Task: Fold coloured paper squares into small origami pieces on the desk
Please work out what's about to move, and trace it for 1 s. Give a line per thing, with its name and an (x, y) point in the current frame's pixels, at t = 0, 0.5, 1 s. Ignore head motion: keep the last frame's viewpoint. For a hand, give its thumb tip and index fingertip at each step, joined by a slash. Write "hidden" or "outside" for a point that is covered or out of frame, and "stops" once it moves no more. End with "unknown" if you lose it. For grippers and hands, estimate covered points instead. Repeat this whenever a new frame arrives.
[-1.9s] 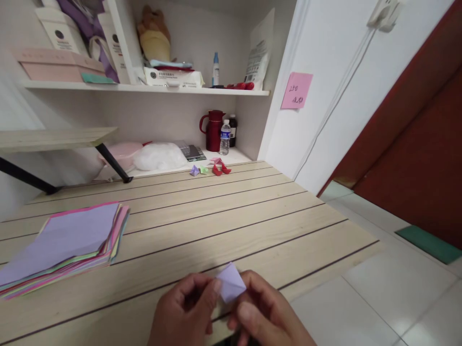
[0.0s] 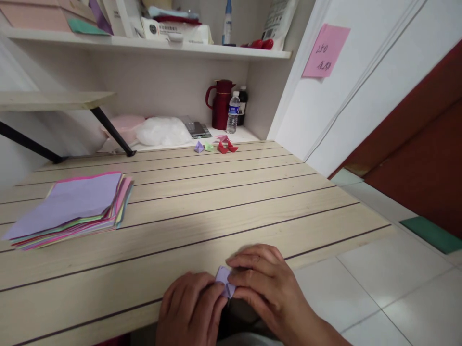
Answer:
left hand: (213, 297)/(221, 288) (217, 277)/(216, 285) (216, 276)/(213, 283)
right hand: (232, 289)/(229, 282) (238, 274)/(235, 281) (235, 270)/(240, 279)

